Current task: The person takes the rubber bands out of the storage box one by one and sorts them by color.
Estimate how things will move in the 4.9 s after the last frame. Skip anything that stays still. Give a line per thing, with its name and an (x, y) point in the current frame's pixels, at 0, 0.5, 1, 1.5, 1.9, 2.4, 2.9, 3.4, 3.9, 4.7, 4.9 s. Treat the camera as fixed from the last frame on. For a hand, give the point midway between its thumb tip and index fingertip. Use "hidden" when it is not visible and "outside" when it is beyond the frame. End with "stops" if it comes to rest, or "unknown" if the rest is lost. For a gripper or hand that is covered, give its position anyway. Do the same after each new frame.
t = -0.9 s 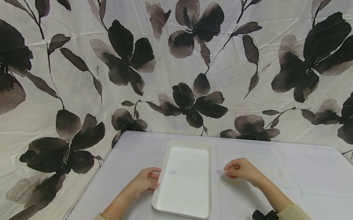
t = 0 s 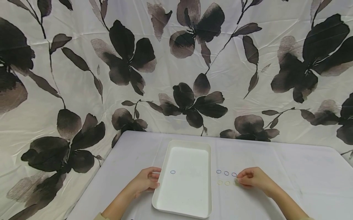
right hand: (231, 178) (234, 182) (234, 182) (233, 179) (228, 173) (216, 164) (201, 157) (188, 158) (179, 162) (168, 170) (168, 171)

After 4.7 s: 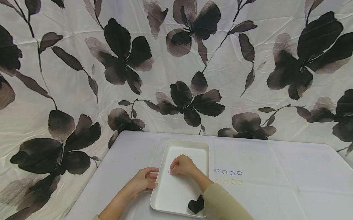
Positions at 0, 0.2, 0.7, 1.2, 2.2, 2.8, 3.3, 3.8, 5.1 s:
blue rubber band: (170, 172) (170, 172) (172, 172) (175, 169) (191, 165) (209, 165) (222, 166) (235, 168) (247, 174)
right hand: (166, 170) (166, 171) (168, 172) (171, 169) (187, 164) (204, 164) (217, 164) (230, 167) (241, 173)

